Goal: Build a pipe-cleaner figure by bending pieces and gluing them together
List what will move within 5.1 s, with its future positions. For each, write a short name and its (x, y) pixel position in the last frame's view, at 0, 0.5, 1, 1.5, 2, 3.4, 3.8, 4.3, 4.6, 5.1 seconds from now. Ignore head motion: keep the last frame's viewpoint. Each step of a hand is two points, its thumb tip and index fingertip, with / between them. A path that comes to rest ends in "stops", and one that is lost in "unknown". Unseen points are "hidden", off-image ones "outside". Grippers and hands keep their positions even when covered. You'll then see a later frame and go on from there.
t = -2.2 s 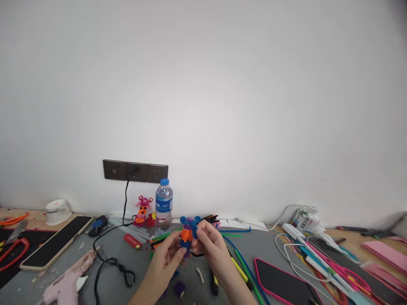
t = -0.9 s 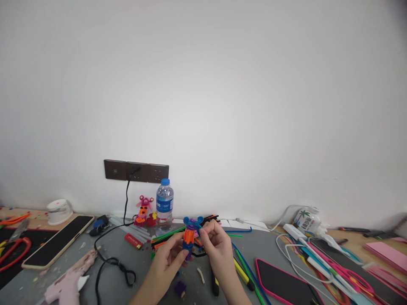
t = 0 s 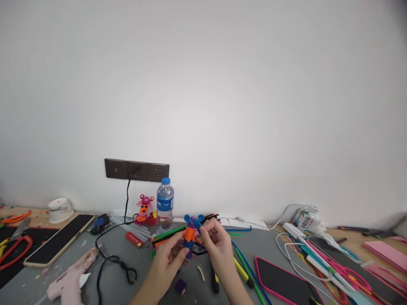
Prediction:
orange, purple and blue pipe-cleaner figure: (190, 235) (186, 229) (209, 213) (200, 216) (183, 232) (180, 235) (185, 230) (181, 234) stops
small blue pipe-cleaner loop: hidden (173, 274) (173, 274) (178, 260) (173, 227) (172, 227) (177, 225) (173, 227) stops
left hand: (188, 247)/(191, 231) (186, 243)/(181, 250) (180, 259)/(181, 268) (177, 260)/(177, 263) (172, 229)/(169, 229) (174, 227)/(166, 241) (170, 225)/(173, 237) (176, 229)/(174, 245) (173, 229)/(170, 246) (171, 231)/(169, 250)
right hand: (201, 225)/(205, 236) (187, 237)/(185, 240) (209, 220)/(205, 220) (200, 224)/(197, 222) (183, 239)/(181, 239) (181, 244)/(176, 240) (186, 238)/(178, 232) (183, 243)/(176, 242) stops

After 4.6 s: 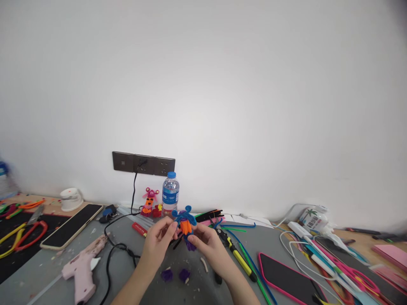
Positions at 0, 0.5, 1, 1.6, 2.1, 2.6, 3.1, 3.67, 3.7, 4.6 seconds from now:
orange, purple and blue pipe-cleaner figure: (186, 227) (185, 229) (185, 229) (185, 229) (186, 230) (186, 228) (185, 230) (189, 224) (191, 222) (198, 217)
left hand: (179, 222)/(175, 238) (176, 223)/(174, 241) (176, 224)/(172, 242) (176, 224)/(172, 241) (175, 225)/(173, 242) (177, 225)/(176, 241) (178, 226)/(177, 243) (176, 224)/(181, 242) (176, 224)/(181, 242) (188, 231)/(189, 235)
right hand: (188, 235)/(183, 235) (187, 236)/(184, 233) (186, 236)/(184, 234) (185, 237)/(183, 234) (186, 237)/(182, 233) (188, 235)/(183, 232) (187, 237)/(184, 230) (191, 231)/(187, 229) (192, 230)/(187, 228) (202, 220)/(197, 225)

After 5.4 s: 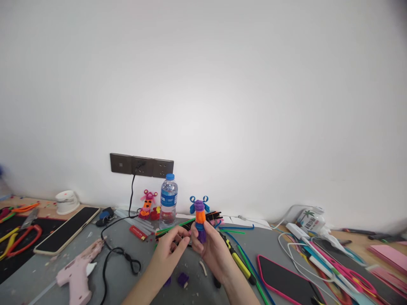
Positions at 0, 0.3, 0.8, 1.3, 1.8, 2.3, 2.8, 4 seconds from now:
orange, purple and blue pipe-cleaner figure: (200, 218) (201, 218) (198, 220) (190, 224) (191, 222) (196, 218) (193, 221) (196, 218)
left hand: (190, 235)/(191, 241) (192, 238)/(192, 240) (194, 245)/(190, 239) (189, 240)/(187, 243) (188, 239)/(187, 245) (189, 239)/(188, 238) (186, 236)/(184, 246) (181, 232)/(181, 248)
right hand: (205, 218)/(199, 233) (205, 219)/(195, 226) (203, 220)/(192, 226) (195, 225)/(187, 223) (197, 224)/(190, 222) (198, 222)/(194, 223) (194, 226)/(194, 227) (198, 223)/(197, 226)

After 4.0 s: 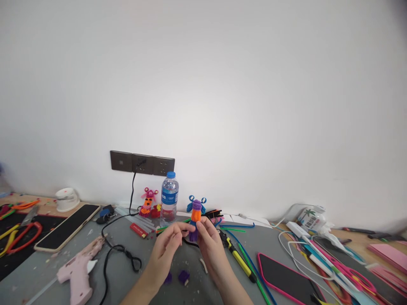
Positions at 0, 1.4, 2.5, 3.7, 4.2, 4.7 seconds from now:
orange, purple and blue pipe-cleaner figure: (196, 216) (206, 211) (192, 221) (187, 213) (189, 224) (197, 258)
left hand: (182, 231)/(182, 247) (183, 235)/(183, 242) (188, 238)/(187, 236) (177, 220)/(176, 221) (175, 219)/(176, 222) (187, 239)/(186, 245)
right hand: (199, 221)/(197, 224) (207, 217)/(204, 216) (192, 227)/(193, 227) (221, 211)/(219, 212) (225, 211)/(223, 212) (228, 211)/(225, 211)

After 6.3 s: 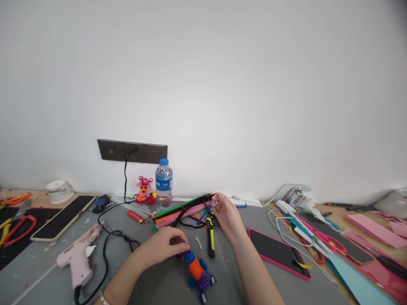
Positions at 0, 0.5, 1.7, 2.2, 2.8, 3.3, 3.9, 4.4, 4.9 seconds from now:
orange, purple and blue pipe-cleaner figure: (196, 270) (197, 275) (172, 198) (167, 194) (176, 199) (176, 198) (173, 191) (173, 198) (165, 190)
pink hot glue gun: (77, 252) (77, 252) (77, 252) (77, 252) (77, 252) (75, 245) (209, 204) (214, 222) (201, 226)
left hand: (190, 247)/(190, 250) (186, 271)/(192, 257) (172, 208)/(160, 214) (174, 210)/(167, 211) (176, 213)/(169, 211) (177, 212)/(170, 211) (173, 208)/(171, 203) (171, 210)/(167, 202) (166, 207)/(164, 201)
right hand: (219, 193)/(218, 195) (219, 194)/(217, 195) (181, 268)/(172, 253) (182, 242)/(179, 244) outside/(69, 289) (62, 269)/(74, 239) (189, 218)/(184, 205) (201, 232)/(189, 223) (193, 235)/(180, 233)

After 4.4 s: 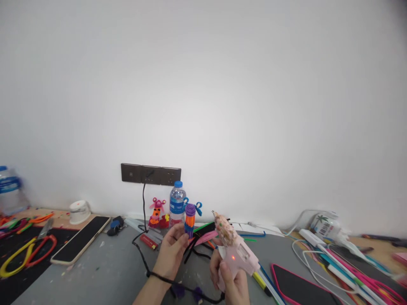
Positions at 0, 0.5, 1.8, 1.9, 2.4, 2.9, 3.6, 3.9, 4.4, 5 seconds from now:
orange, purple and blue pipe-cleaner figure: (189, 221) (182, 212) (185, 214) (184, 213) (182, 211) (188, 215) (184, 212) (186, 215) (184, 215) (178, 212)
pink hot glue gun: (235, 251) (221, 254) (215, 252) (215, 253) (211, 251) (216, 251) (214, 252) (216, 251) (217, 253) (211, 255)
left hand: (188, 234)/(183, 226) (184, 230)/(181, 224) (184, 231)/(182, 223) (184, 230)/(181, 223) (182, 229)/(179, 222) (186, 232)/(183, 224) (183, 229)/(180, 223) (185, 231)/(183, 224) (185, 231)/(182, 224) (182, 230)/(179, 223)
right hand: (222, 260)/(207, 250) (214, 263)/(198, 262) (208, 261)/(201, 267) (208, 261)/(201, 268) (206, 262)/(203, 283) (209, 261)/(204, 275) (206, 261)/(198, 265) (208, 261)/(202, 262) (208, 263)/(201, 260) (205, 265)/(198, 261)

